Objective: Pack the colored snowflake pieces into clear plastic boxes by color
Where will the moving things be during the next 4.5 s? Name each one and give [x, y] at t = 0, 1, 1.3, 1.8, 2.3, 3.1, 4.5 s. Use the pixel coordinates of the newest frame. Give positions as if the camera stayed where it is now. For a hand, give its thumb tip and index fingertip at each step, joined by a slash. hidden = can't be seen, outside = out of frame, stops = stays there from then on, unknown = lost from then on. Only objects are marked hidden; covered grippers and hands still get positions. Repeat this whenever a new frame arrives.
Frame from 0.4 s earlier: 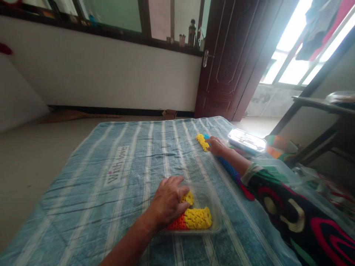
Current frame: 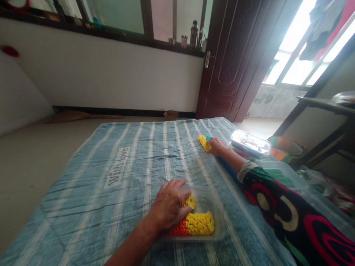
stack of yellow snowflake pieces: [207, 148] [194, 204] [192, 205] [191, 204] [193, 201] [193, 201] [196, 203]
right hand: [208, 152]/[206, 146] [206, 199]/[200, 206] [200, 202]/[190, 206] [197, 203]/[191, 204] [201, 202]/[199, 206] [198, 207]/[200, 208] [201, 186]/[205, 188]

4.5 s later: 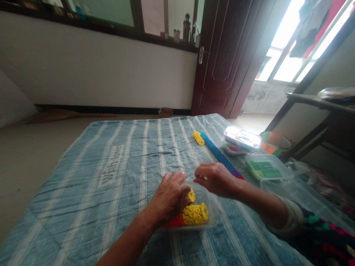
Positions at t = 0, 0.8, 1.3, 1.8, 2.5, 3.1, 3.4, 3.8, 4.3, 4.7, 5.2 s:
stack of yellow snowflake pieces: [201, 142] [199, 141] [198, 142] [197, 148] [199, 150] [194, 199] [192, 199] [191, 198] [191, 195] [193, 194] [193, 192]
left hand: [187, 199]/[189, 194] [188, 201]/[186, 198] [188, 201]/[187, 197] [188, 201]/[188, 198] [189, 200]/[188, 196] [190, 198]/[189, 194] [190, 198]/[191, 193] [194, 201]/[191, 193] [194, 198]/[190, 192] [193, 197]/[190, 192] [196, 198]/[190, 194]
right hand: [195, 180]/[199, 182] [202, 145]/[198, 139] [201, 142]/[198, 140] [199, 151]/[194, 148] [200, 153]/[197, 149] [200, 196]/[195, 201] [196, 197]/[191, 202] [197, 197]/[189, 200] [197, 193]/[193, 196] [199, 192]/[196, 195] [197, 196]/[196, 194]

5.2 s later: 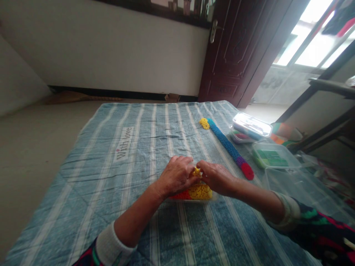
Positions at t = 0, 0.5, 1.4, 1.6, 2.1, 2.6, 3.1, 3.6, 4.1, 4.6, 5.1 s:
stack of yellow snowflake pieces: [206, 126] [206, 126] [206, 126] [206, 126] [206, 126] [206, 126] [204, 125] [204, 125] [202, 125] [204, 174] [199, 176]
left hand: [200, 178]/[194, 174] [194, 170]/[194, 173] [196, 176]/[196, 170] [197, 178]/[197, 170] [196, 174]/[195, 169] [196, 177]/[194, 174] [196, 179]/[193, 177] [196, 179]/[193, 176] [197, 179]/[193, 175] [196, 176]/[195, 172] [196, 175]/[195, 172]
right hand: [201, 176]/[200, 174] [201, 180]/[199, 176] [200, 176]/[197, 174] [199, 176]/[198, 174] [199, 178]/[197, 176] [204, 155]/[204, 159] [205, 128]/[203, 122] [206, 129]/[203, 123] [205, 128]/[205, 126] [208, 168]/[204, 176] [204, 174]/[200, 178]

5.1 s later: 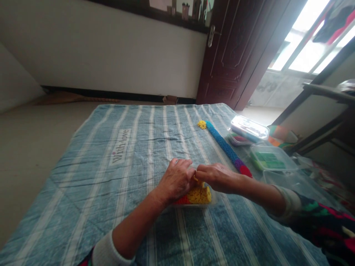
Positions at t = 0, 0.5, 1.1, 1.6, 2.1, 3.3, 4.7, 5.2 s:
right hand: [203, 178]/[199, 182] [201, 178]/[196, 181] [202, 178]/[198, 180] [202, 179]/[197, 181] [202, 180]/[195, 179] [206, 179]/[198, 180] [207, 183]/[207, 187] [206, 165]/[209, 170]

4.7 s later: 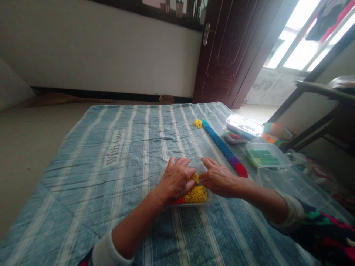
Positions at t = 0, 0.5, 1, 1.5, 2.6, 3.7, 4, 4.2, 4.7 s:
stack of yellow snowflake pieces: [199, 124] [199, 124] [197, 124] [197, 125] [195, 125] [196, 130] [198, 145] [201, 174] [197, 177]
right hand: [203, 183]/[204, 186] [202, 165]/[204, 170] [199, 126]/[196, 124] [199, 127]/[196, 125] [198, 126]/[193, 123] [198, 130]/[195, 131] [199, 144]/[193, 145] [205, 170]/[199, 179] [202, 176]/[193, 183]

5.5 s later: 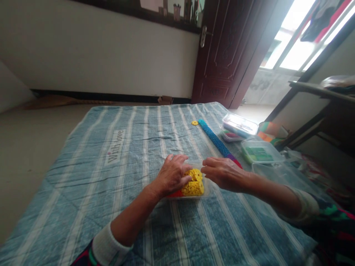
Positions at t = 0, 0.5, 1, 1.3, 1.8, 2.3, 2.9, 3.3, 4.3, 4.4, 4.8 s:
left hand: [189, 177]/[192, 171] [174, 174]/[179, 165] [173, 171]/[175, 168] [173, 172]/[175, 168] [189, 188]/[186, 176] [199, 186]/[196, 177] [205, 191]/[202, 178] [186, 180]/[188, 168] [178, 180]/[185, 176] [181, 180]/[187, 179] [180, 180]/[188, 179]
right hand: [207, 172]/[209, 179] [212, 200]/[209, 206] [229, 227]/[223, 231] [226, 226]/[219, 232] [222, 217]/[220, 224] [222, 216]/[220, 222] [223, 217]/[221, 224] [224, 219]/[221, 225] [214, 206]/[206, 211] [212, 201]/[204, 204] [204, 187]/[192, 182]

